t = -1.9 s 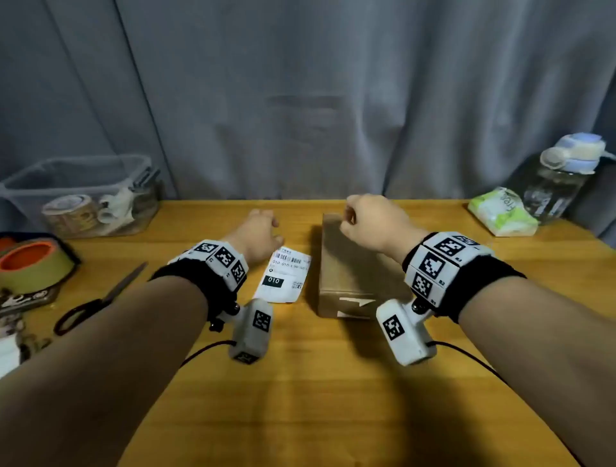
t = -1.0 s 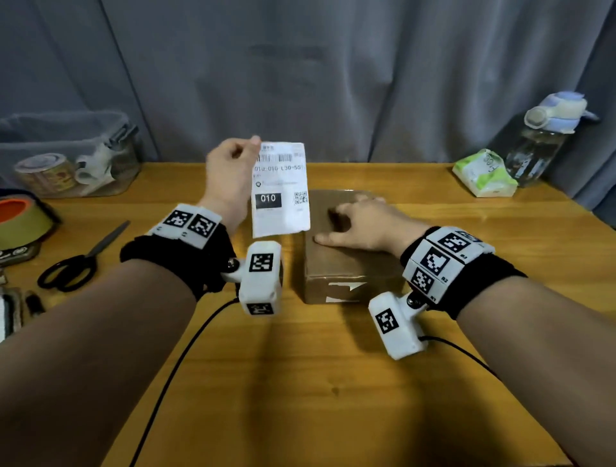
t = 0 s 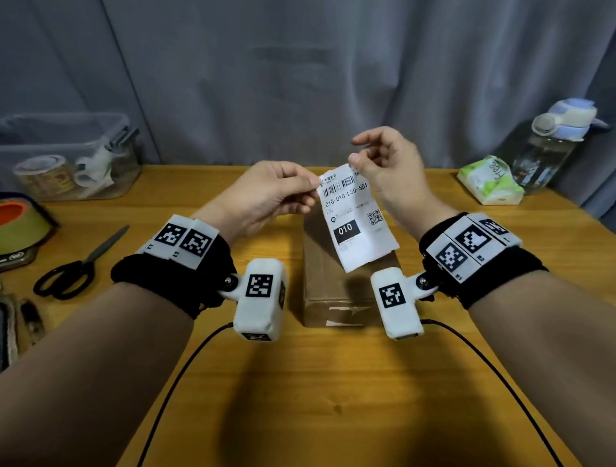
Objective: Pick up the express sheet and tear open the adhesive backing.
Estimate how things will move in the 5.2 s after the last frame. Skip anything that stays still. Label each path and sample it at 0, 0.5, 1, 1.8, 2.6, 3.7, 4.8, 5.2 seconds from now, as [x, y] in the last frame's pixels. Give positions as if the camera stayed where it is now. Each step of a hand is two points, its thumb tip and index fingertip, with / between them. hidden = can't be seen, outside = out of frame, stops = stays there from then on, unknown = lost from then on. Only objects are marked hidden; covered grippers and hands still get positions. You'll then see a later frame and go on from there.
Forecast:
white printed shipping label: [355, 218] [333, 190] [329, 187] [329, 191] [328, 191] [331, 183] [347, 195] [339, 194]
left hand: [317, 182]/[320, 185] [319, 161]/[322, 164] [327, 165]/[336, 168] [324, 167]/[336, 170] [322, 168]/[332, 173] [314, 183]/[317, 190] [343, 181]/[340, 194] [326, 189]/[325, 200]
right hand: [350, 156]/[353, 141] [325, 169]/[323, 162] [336, 171]/[329, 161] [336, 171]/[328, 162] [328, 174]/[323, 169] [341, 170]/[338, 173] [345, 176]/[342, 180] [344, 173]/[340, 184]

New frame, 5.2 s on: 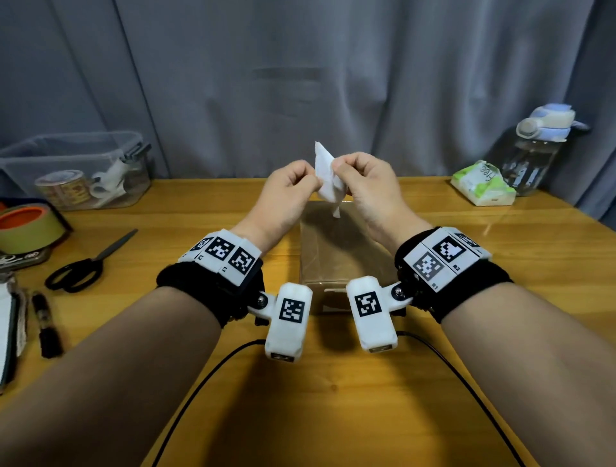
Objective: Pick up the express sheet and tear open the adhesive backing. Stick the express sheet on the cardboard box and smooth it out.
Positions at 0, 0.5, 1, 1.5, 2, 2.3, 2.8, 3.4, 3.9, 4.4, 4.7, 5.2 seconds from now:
white printed shipping label: [329, 178] [333, 180] [336, 178] [341, 161] [344, 168] [346, 173] [343, 178] [368, 167] [347, 187] [351, 181] [357, 173] [340, 193]
white label backing paper: hidden hidden [321, 168] [312, 169] [295, 180] [287, 187] [270, 197] [241, 216] [260, 263] [279, 261] stops
left hand: [319, 179]/[318, 189] [320, 161]/[322, 175] [322, 157]/[324, 173] [292, 152]/[303, 164] [269, 169]/[276, 184] [257, 179]/[260, 194] [233, 192]/[236, 206] [236, 199]/[235, 209] [272, 251]/[270, 248] [352, 206]/[341, 170] [344, 173]/[341, 168] [317, 182]/[318, 190]
right hand: [335, 165]/[331, 172] [335, 163]/[327, 165] [333, 148]/[333, 164] [355, 140]/[350, 154] [370, 147]/[367, 159] [383, 150]/[377, 165] [389, 153]/[382, 165] [395, 140]/[387, 149] [364, 151]/[354, 172] [369, 147]/[354, 174] [384, 140]/[355, 172] [349, 223]/[349, 216]

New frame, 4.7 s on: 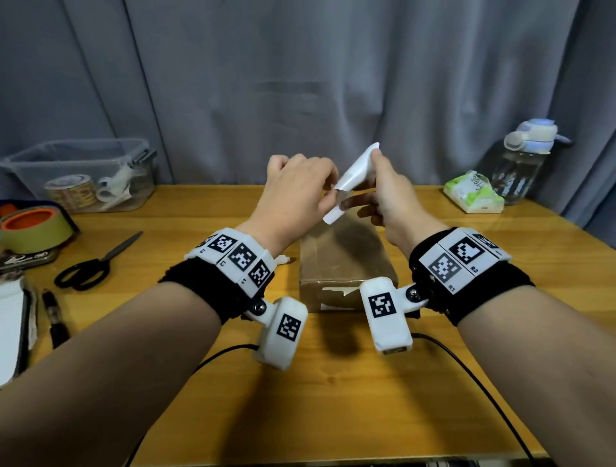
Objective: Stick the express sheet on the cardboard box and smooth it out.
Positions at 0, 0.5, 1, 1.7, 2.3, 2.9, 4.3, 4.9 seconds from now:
white printed shipping label: [353, 179] [338, 198] [335, 227] [337, 229] [335, 234] [341, 236] stops
left hand: [341, 179]/[339, 175] [316, 188]/[317, 195] [321, 218]/[320, 217] [323, 222]/[321, 220] [331, 229]/[319, 223] [325, 232]/[297, 212] [349, 255]/[328, 223] [337, 255]/[320, 209]
right hand: [377, 150]/[352, 178] [346, 226]/[346, 219] [344, 248]/[341, 243] [345, 251]/[340, 247] [343, 252]/[345, 257] [383, 230]/[386, 246] [356, 243]/[352, 233] [350, 241]/[345, 235]

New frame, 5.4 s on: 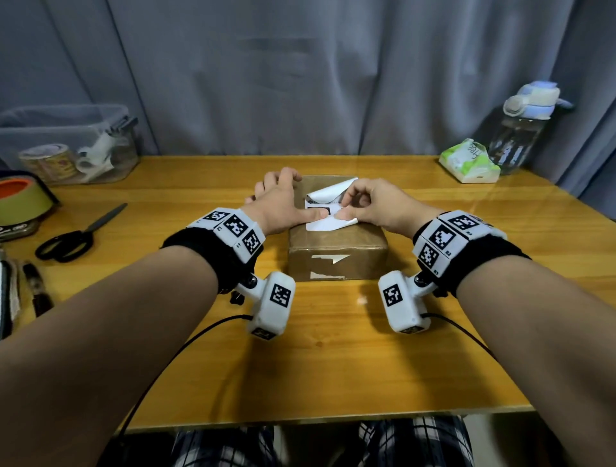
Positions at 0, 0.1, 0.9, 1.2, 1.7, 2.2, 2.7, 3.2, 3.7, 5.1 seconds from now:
left hand: [329, 213]/[300, 179] [330, 213]/[301, 180] [350, 228]/[327, 182] [341, 229]/[315, 184] [317, 208]/[312, 183] [330, 227]/[323, 223] [332, 232]/[328, 208] [329, 233]/[321, 190] [332, 230]/[311, 185] [328, 196]/[298, 171]
right hand: [334, 215]/[341, 207] [336, 219]/[342, 208] [339, 212]/[347, 207] [339, 221]/[347, 206] [343, 219]/[344, 214] [343, 225]/[330, 219] [334, 219]/[326, 211] [327, 209]/[322, 196] [326, 195]/[342, 178] [327, 202]/[338, 198]

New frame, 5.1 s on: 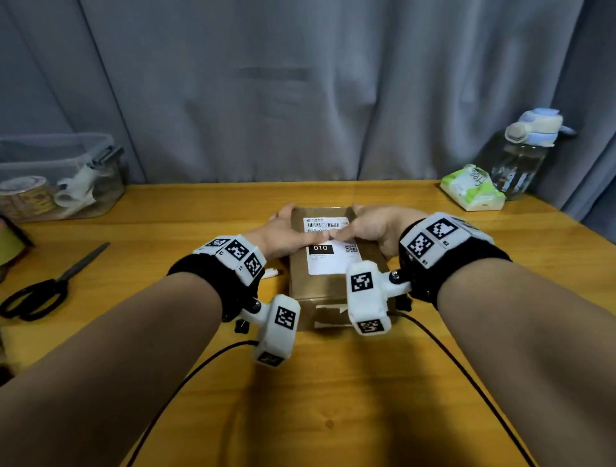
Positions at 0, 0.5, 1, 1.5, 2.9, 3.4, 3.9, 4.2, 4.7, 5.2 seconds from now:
left hand: [330, 235]/[297, 204] [297, 213]/[297, 205] [324, 238]/[316, 218] [320, 235]/[319, 216] [295, 241]/[294, 219] [305, 233]/[306, 212] [341, 269]/[319, 219] [342, 271]/[319, 220] [321, 270]/[297, 216] [306, 253]/[290, 214]
right hand: [330, 242]/[341, 235] [337, 215]/[353, 204] [331, 235]/[333, 217] [323, 231]/[322, 231] [297, 258]/[297, 231] [326, 222]/[318, 207] [329, 253]/[331, 226] [341, 260]/[338, 232] [336, 234]/[346, 216] [346, 232]/[344, 218]

